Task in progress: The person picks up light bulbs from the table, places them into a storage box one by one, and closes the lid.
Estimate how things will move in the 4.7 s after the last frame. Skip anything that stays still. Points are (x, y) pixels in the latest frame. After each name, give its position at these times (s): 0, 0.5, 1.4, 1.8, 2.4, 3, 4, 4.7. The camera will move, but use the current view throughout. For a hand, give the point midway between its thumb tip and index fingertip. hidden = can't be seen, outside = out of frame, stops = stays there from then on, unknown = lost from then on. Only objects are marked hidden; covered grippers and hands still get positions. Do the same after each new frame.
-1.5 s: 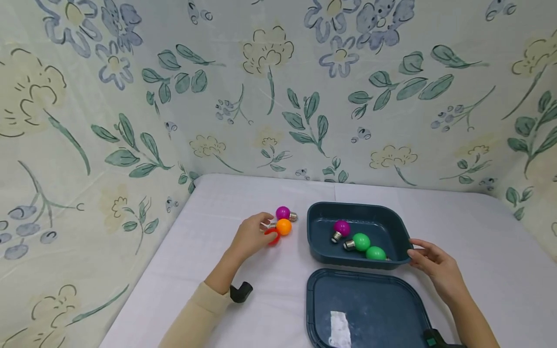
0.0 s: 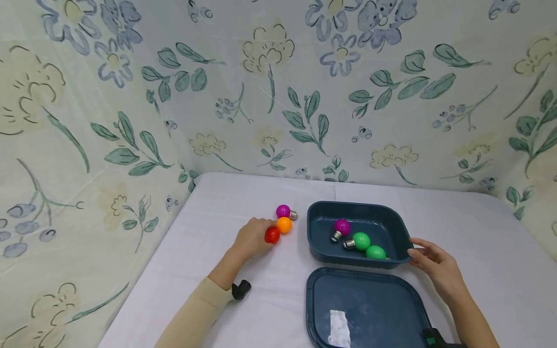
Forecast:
red light bulb: (272, 235) (272, 239) (286, 231) (297, 228) (309, 225) (327, 228) (336, 234) (340, 236)
left hand: (279, 235) (280, 240) (294, 234) (304, 231) (317, 229) (336, 230) (345, 237) (347, 239)

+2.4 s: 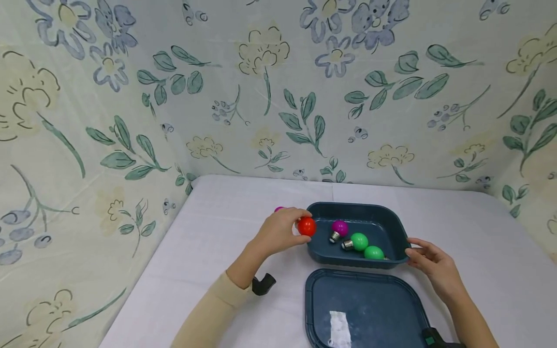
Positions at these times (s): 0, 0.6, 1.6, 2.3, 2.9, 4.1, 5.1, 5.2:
red light bulb: (306, 226) (324, 228) (334, 235) (338, 237) stops
left hand: (315, 229) (333, 231) (342, 237) (345, 240) (346, 240) (342, 234) (319, 230) (316, 228)

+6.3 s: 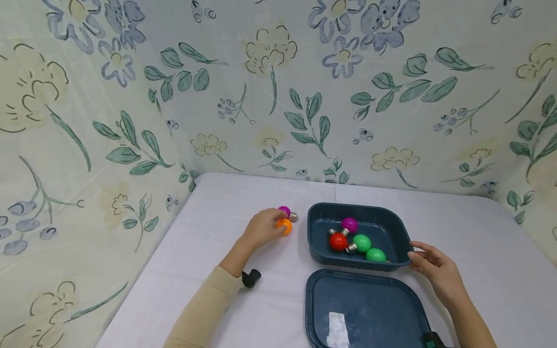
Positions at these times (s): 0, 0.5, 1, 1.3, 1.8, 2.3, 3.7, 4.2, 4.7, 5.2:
orange light bulb: (285, 227) (283, 226) (284, 230) (284, 232) (286, 227) (295, 225) (325, 226) (334, 235) (336, 241) (338, 245)
left hand: (291, 223) (287, 227) (289, 232) (289, 235) (291, 230) (302, 227) (331, 228) (340, 237) (341, 242) (344, 246)

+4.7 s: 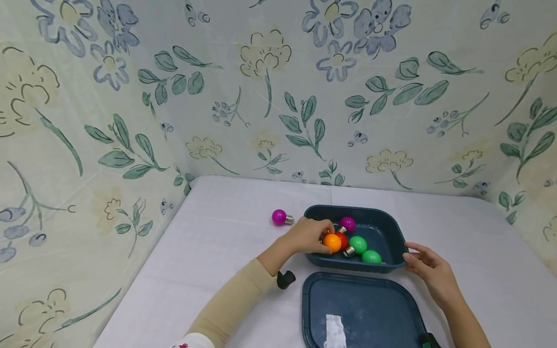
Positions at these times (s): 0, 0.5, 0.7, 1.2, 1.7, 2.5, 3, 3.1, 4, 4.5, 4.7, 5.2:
left hand: (337, 244) (340, 248) (341, 249) (342, 247) (341, 242) (335, 230) (322, 223) (320, 223) (284, 212) (282, 216) (284, 216) (294, 221)

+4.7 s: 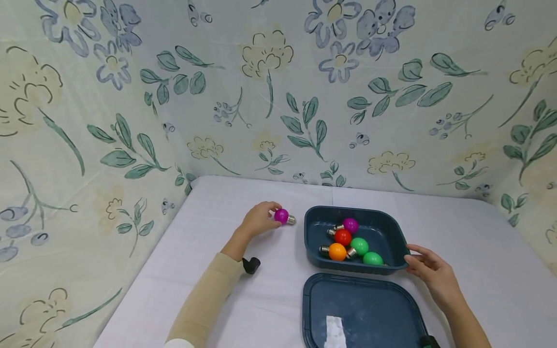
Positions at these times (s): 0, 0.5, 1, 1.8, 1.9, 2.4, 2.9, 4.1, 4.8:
purple light bulb: (283, 217) (292, 221) (288, 220) (288, 214) (290, 213) (297, 211) (310, 214) (329, 230) (329, 238)
left hand: (285, 217) (295, 222) (292, 221) (292, 216) (293, 214) (301, 213) (315, 215) (334, 231) (335, 241)

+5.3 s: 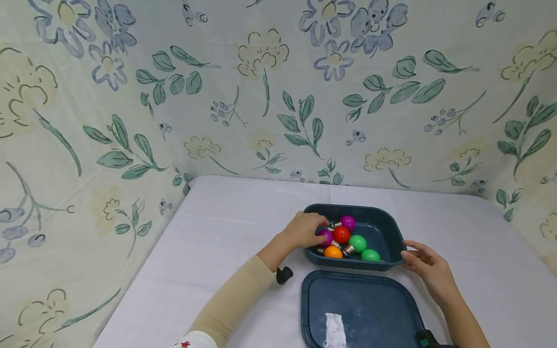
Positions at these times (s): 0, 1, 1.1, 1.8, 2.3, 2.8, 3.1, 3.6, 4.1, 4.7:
dark blue box lid: (363, 315) (363, 315) (363, 315) (363, 315) (363, 315) (365, 317) (364, 320) (365, 315) (365, 307) (379, 291)
left hand: (333, 233) (307, 232) (306, 238) (304, 278) (307, 294) (306, 297) (306, 296) (310, 286) (309, 277) (306, 269)
right hand: (408, 248) (428, 262) (431, 266) (434, 306) (433, 322) (429, 324) (429, 329) (434, 330) (440, 324) (458, 317)

